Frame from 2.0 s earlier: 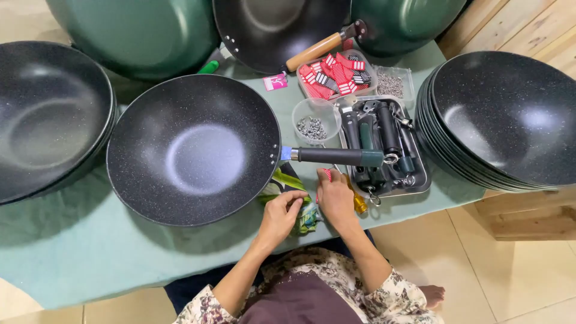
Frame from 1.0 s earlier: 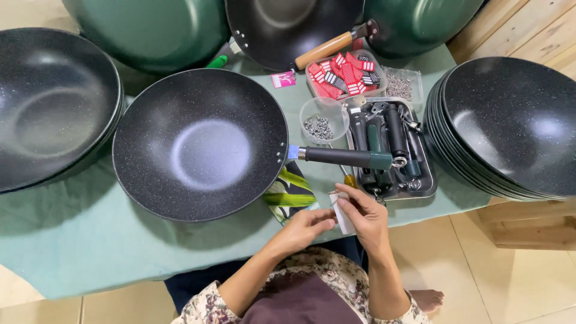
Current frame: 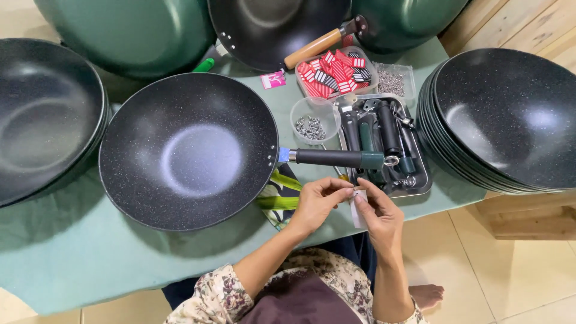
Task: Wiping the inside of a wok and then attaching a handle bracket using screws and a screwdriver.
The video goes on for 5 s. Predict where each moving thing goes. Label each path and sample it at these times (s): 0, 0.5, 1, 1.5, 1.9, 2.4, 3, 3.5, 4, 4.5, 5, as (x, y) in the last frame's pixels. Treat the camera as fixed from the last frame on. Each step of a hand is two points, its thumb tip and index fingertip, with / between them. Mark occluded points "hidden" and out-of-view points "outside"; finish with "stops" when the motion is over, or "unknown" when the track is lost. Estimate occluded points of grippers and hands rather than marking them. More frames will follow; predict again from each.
red and white striped tag: (357, 210) (355, 197) (347, 218) (341, 217) (342, 217) (352, 220) (374, 202) (386, 204) (390, 188) (387, 182) (397, 180)
left hand: (352, 191)/(351, 183) (350, 184)/(352, 180) (348, 189)/(350, 184) (347, 192)/(349, 185) (334, 191)/(336, 211) (356, 188)/(358, 186) (379, 180)/(379, 177) (383, 179)/(382, 179) (379, 168)/(382, 169) (381, 164)/(386, 161) (381, 164)/(386, 161)
right hand: (356, 199)/(360, 182) (352, 199)/(358, 183) (350, 198)/(359, 183) (347, 199)/(350, 196) (348, 202)/(351, 197) (354, 208)/(355, 205) (385, 186)/(386, 186) (395, 177)/(393, 177) (404, 167)/(403, 166) (398, 160)/(394, 156) (413, 161)/(412, 157)

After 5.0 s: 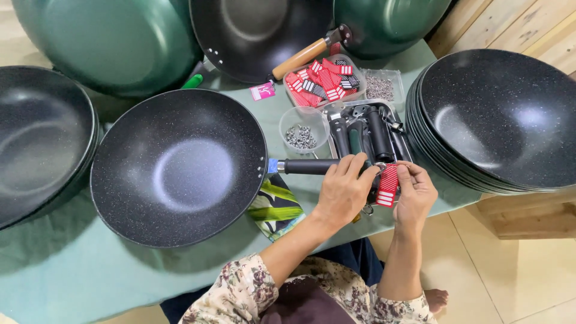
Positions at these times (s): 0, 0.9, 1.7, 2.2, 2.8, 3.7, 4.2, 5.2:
red and white striped tag: (388, 186) (383, 184) (385, 184) (383, 187) (383, 189) (379, 190) (386, 186) (378, 193)
left hand: (370, 171)/(374, 169) (376, 169)/(377, 169) (382, 168)/(377, 172) (372, 159)/(379, 160) (373, 165)/(378, 156) (378, 172)/(378, 176) (382, 164)/(385, 161) (382, 165)/(381, 164)
right hand: (403, 166)/(402, 162) (401, 165)/(396, 161) (401, 169)/(398, 165) (403, 170)/(397, 168) (401, 174)/(394, 169) (401, 173)/(397, 169) (397, 175)/(395, 166) (389, 166)/(389, 167)

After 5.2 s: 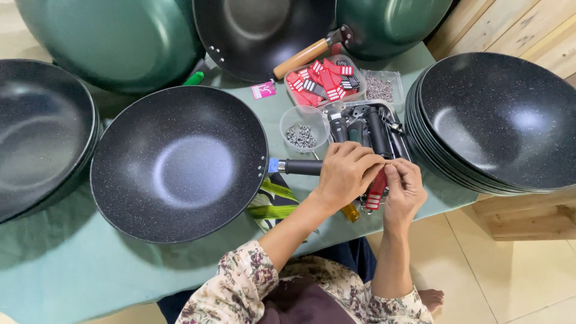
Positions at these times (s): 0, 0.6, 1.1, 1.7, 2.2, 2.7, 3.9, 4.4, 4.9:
red and white striped tag: (376, 190) (383, 180) (381, 181) (382, 184) (395, 181) (392, 178) (385, 190) stops
left hand: (381, 163)/(380, 162) (375, 163)/(374, 160) (376, 163)/(374, 160) (378, 163)/(377, 161) (377, 162)/(377, 161) (376, 160)/(373, 157) (370, 159)/(375, 157) (376, 160)/(369, 165) (374, 161)/(369, 165)
right hand: (388, 164)/(387, 165) (384, 163)/(388, 160) (382, 164)/(386, 161) (383, 163)/(387, 154) (385, 162)/(383, 155) (385, 161)/(383, 158) stops

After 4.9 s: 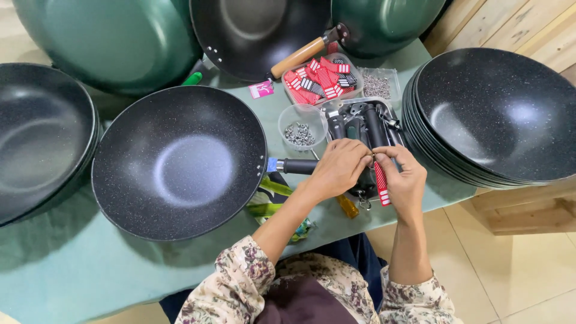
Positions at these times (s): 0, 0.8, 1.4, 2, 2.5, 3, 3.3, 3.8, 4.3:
green leaf-print cloth: (270, 205) (270, 205) (286, 214) (337, 148) (359, 139) (306, 145) (322, 135) (351, 137) (316, 175)
red and white striped tag: (382, 184) (338, 199) stops
left hand: (370, 157)/(365, 161) (299, 176)/(304, 177) (285, 188)/(290, 185) (277, 178)/(282, 176) (266, 174)/(277, 164) (258, 174)/(277, 163) stops
right hand: (378, 154)/(374, 153) (323, 212)/(317, 208) (289, 213)/(286, 211) (334, 168)/(334, 162) (356, 158)/(358, 154) (309, 164)/(308, 158) (318, 156)/(318, 150) (344, 160)/(346, 149) (326, 177)/(322, 175)

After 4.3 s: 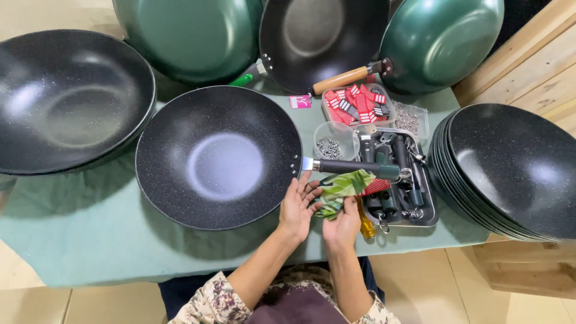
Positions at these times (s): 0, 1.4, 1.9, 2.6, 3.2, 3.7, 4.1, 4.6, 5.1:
black speckled wok with black and green handle: (220, 157) (220, 159) (247, 153) (245, 140) (240, 134) (231, 131) (239, 127) stops
green leaf-print cloth: (342, 190) (197, 167) (200, 170) (283, 134) (250, 82) (248, 88) (248, 108) (223, 86) (268, 152)
red and white striped tag: (376, 186) (376, 186) (386, 194) (403, 196) (400, 187) (389, 154) hidden hidden hidden
left hand: (295, 180)/(308, 173) (199, 178)/(190, 165) (201, 183)/(186, 170) (293, 157)/(292, 134) (261, 102)/(258, 77) (257, 109)/(256, 85) (264, 132)/(255, 109) (236, 108)/(229, 84) (284, 175)/(277, 156)
right hand: (351, 194)/(348, 191) (285, 169)/(292, 169) (308, 190)/(312, 181) (309, 172)/(311, 164) (306, 161)/(307, 157) (303, 143)/(305, 151) (308, 144)/(309, 155) stops

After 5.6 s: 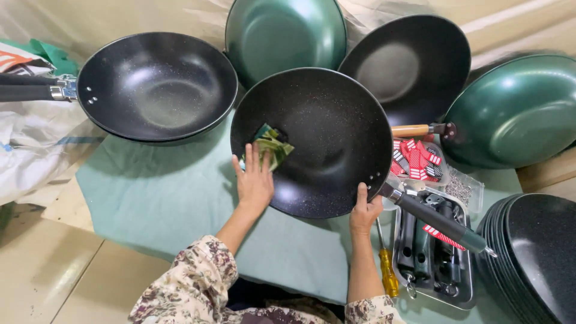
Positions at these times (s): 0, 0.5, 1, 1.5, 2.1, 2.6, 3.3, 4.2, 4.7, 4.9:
green leaf-print cloth: (268, 148) (290, 175) (277, 97) (336, 84) (339, 185) (296, 116) (288, 110) (280, 139) (311, 108) (336, 156)
red and white striped tag: (444, 238) (444, 238) (447, 240) (445, 240) (446, 243) (446, 251) (443, 248) (452, 250) (449, 252) (455, 254)
left hand: (270, 173)/(268, 151) (296, 199)/(290, 178) (272, 119)/(273, 96) (322, 100)/(349, 80) (330, 206)/(348, 184) (309, 135)/(303, 112) (294, 131)/(298, 108) (279, 158)/(285, 139) (317, 131)/(323, 109) (338, 180)/(348, 161)
right hand: (362, 182)/(362, 187) (360, 180)/(361, 191) (362, 183)/(362, 191) (364, 183)/(363, 192) (370, 184)/(363, 197) (363, 188)/(361, 200) (362, 185)/(361, 194) (365, 186)/(362, 202) stops

